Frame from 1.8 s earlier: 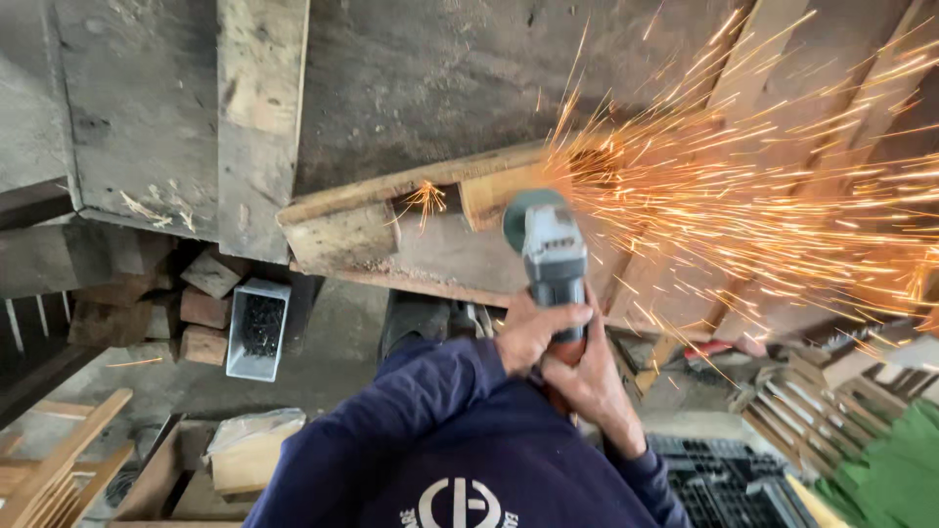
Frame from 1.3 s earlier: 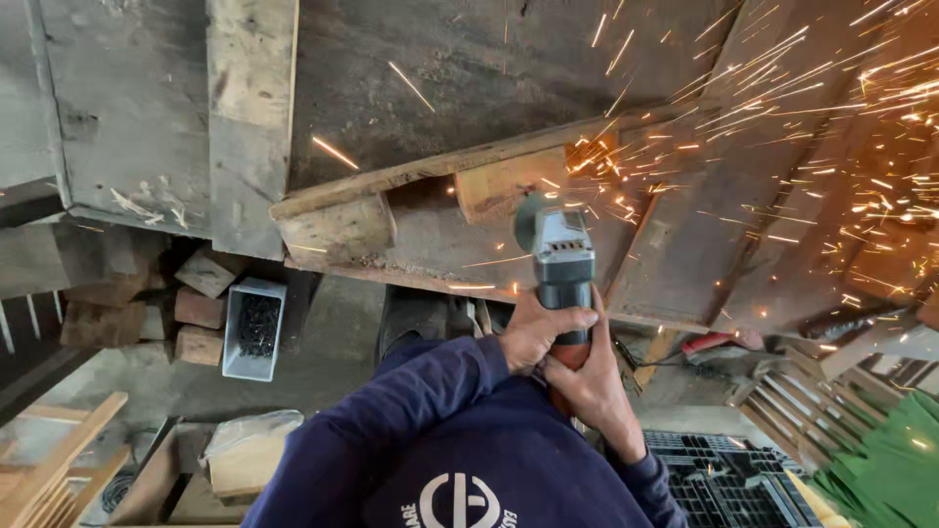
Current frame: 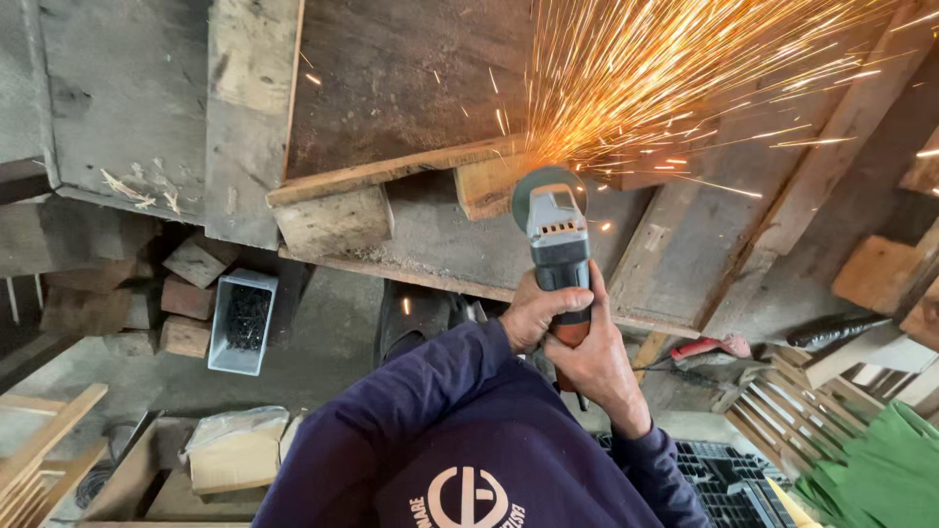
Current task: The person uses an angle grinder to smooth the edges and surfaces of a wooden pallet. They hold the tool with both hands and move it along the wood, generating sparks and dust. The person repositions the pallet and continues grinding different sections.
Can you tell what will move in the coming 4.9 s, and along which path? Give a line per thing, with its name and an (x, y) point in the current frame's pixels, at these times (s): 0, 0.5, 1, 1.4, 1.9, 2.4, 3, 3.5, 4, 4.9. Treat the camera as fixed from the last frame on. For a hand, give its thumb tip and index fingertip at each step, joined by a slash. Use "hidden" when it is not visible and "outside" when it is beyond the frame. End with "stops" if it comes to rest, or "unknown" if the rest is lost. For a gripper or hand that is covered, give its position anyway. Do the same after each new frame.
grey and orange angle grinder: (560, 261) (576, 259) (575, 256) (571, 260) (529, 273) (513, 281) (544, 280) (513, 289) (591, 274) (526, 246)
left hand: (594, 294)/(599, 282) (594, 296)/(594, 277) (601, 294)/(603, 278) (596, 294)/(596, 277) (560, 306)/(562, 289) (545, 315)/(544, 299) (570, 318)/(573, 304) (541, 323)/(541, 301) (615, 312)/(615, 294) (556, 276)/(560, 262)
right hand: (551, 337)/(597, 260) (553, 330)/(610, 259) (558, 334)/(611, 261) (554, 332)/(607, 261) (522, 349)/(567, 272) (518, 362)/(548, 280) (534, 354)/(578, 279) (516, 368)/(552, 289) (573, 345)/(622, 275) (533, 329)/(569, 245)

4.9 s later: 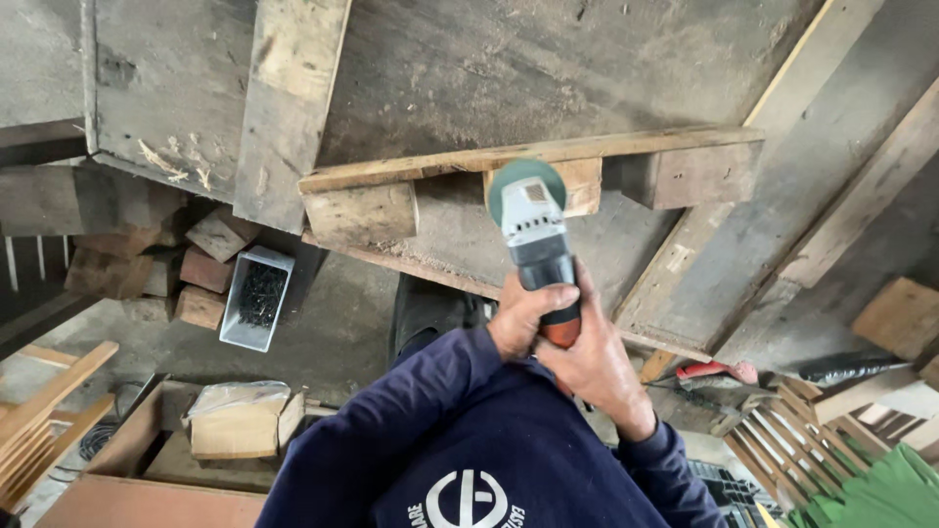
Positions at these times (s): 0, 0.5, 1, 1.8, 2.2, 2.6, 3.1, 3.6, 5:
grey and orange angle grinder: (541, 255) (601, 235) (621, 240) (575, 258) (533, 254) (540, 278) (599, 285) (614, 260) (527, 217)
left hand: (570, 289)/(575, 274) (627, 275)/(629, 259) (642, 284)/(644, 267) (601, 296)/(600, 279) (561, 290)/(566, 277) (570, 316)/(573, 298) (632, 320)/(633, 303) (642, 300)/(638, 286) (555, 250)/(561, 240)
right hand: (543, 340)/(585, 257) (577, 319)/(632, 240) (594, 320)/(656, 244) (553, 335)/(609, 261) (533, 339)/(578, 259) (537, 361)/(584, 283) (583, 364)/(632, 293) (596, 340)/(645, 267) (522, 305)/(567, 214)

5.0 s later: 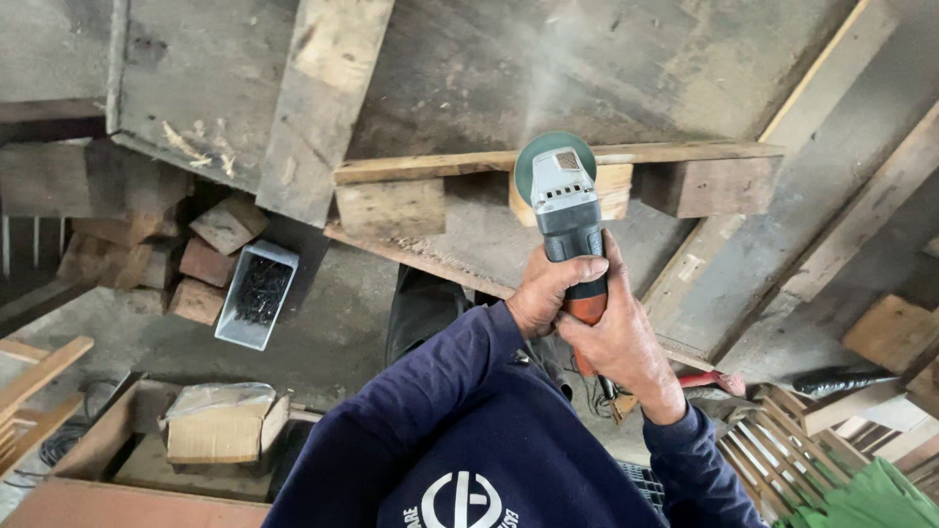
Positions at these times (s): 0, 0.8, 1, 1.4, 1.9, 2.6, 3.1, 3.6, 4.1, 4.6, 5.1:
grey and orange angle grinder: (569, 227) (411, 247) (417, 249) (494, 234) (622, 241) (760, 245) (785, 245) (824, 215) (797, 189) (766, 189) (733, 193)
left hand: (596, 262)/(600, 252) (438, 278)/(458, 257) (445, 281)/(462, 258) (522, 269)/(529, 252) (648, 279)/(650, 267) (781, 284)/(777, 272) (804, 288)/(797, 275) (843, 258)/(836, 245) (840, 223)/(823, 203) (806, 225)/(789, 206) (775, 229)/(760, 209)
right hand: (560, 314)/(610, 227) (435, 333)/(456, 238) (441, 336)/(463, 239) (496, 319)/(529, 225) (606, 324)/(666, 248) (738, 319)/(807, 256) (768, 322)/(816, 262) (799, 283)/(869, 220) (793, 266)/(836, 182) (769, 266)/(808, 182) (739, 272)/(773, 184)

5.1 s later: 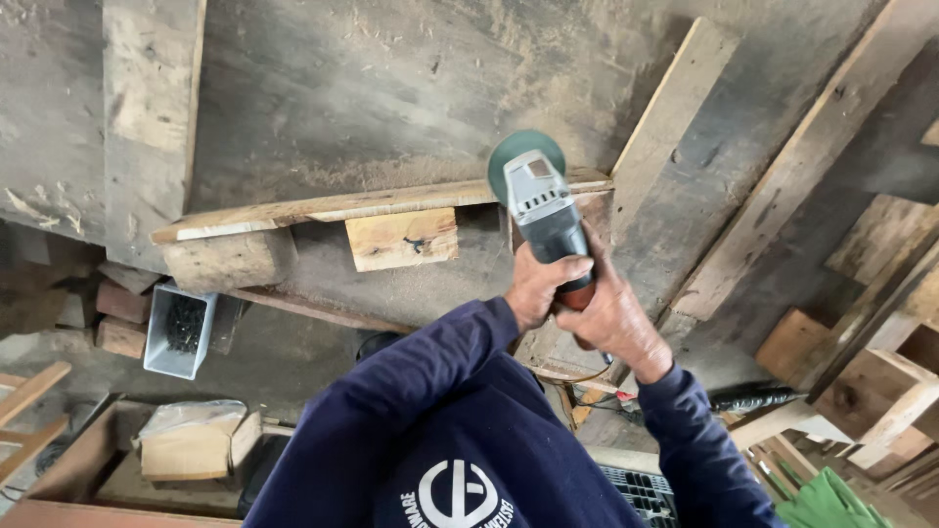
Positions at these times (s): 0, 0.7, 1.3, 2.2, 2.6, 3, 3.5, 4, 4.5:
grey and orange angle grinder: (549, 229) (586, 288) (622, 290) (594, 317) (591, 317) (599, 307) (602, 340) (605, 337) (613, 317)
left hand: (584, 265)/(582, 241) (611, 330)/(612, 311) (645, 334)/(646, 323) (623, 351)/(627, 337) (616, 348)/(616, 334) (617, 360)/(617, 351) (629, 371)/(631, 360) (624, 372)/(625, 361) (633, 360)/(636, 344)
right hand: (561, 308)/(587, 217) (568, 368)/(624, 298) (597, 372)/(643, 305) (575, 392)/(625, 321) (574, 388)/(617, 317) (573, 394)/(618, 329) (574, 405)/(625, 340) (572, 406)/(624, 344) (580, 386)/(640, 330)

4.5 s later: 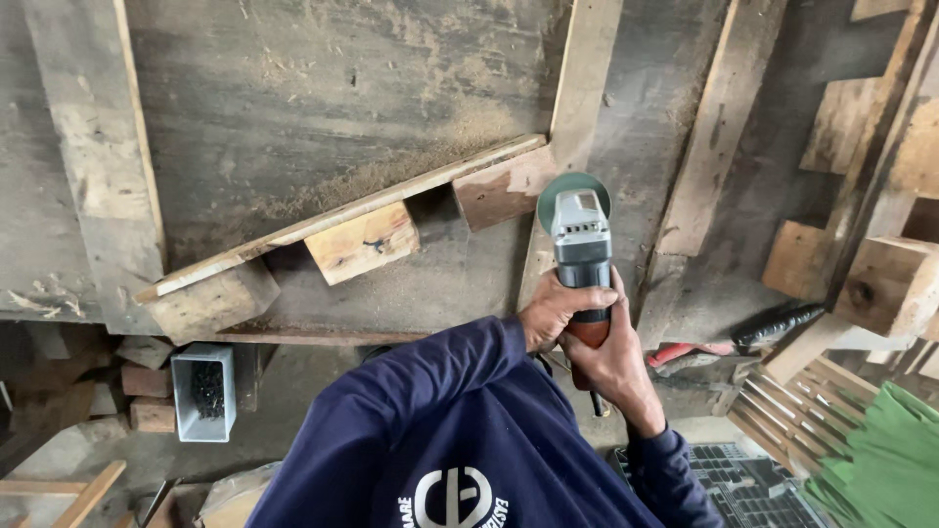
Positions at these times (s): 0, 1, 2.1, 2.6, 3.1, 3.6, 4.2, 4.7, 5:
grey and orange angle grinder: (582, 261) (528, 260) (519, 283) (520, 273) (543, 286) (530, 286) (561, 282) (534, 291) (476, 326)
left hand: (610, 298)/(613, 283) (564, 288)/(569, 275) (558, 296)/(555, 282) (554, 310)/(556, 304) (576, 320)/(573, 305) (566, 320)/(560, 301) (594, 319)/(593, 298) (574, 320)/(562, 298) (512, 363)/(509, 347)
right hand: (566, 336)/(613, 268) (539, 336)/(573, 255) (525, 353)/(553, 262) (537, 364)/(563, 285) (545, 368)/(581, 289) (533, 368)/(568, 287) (553, 360)/(594, 281) (538, 374)/(563, 294) (487, 412)/(508, 336)

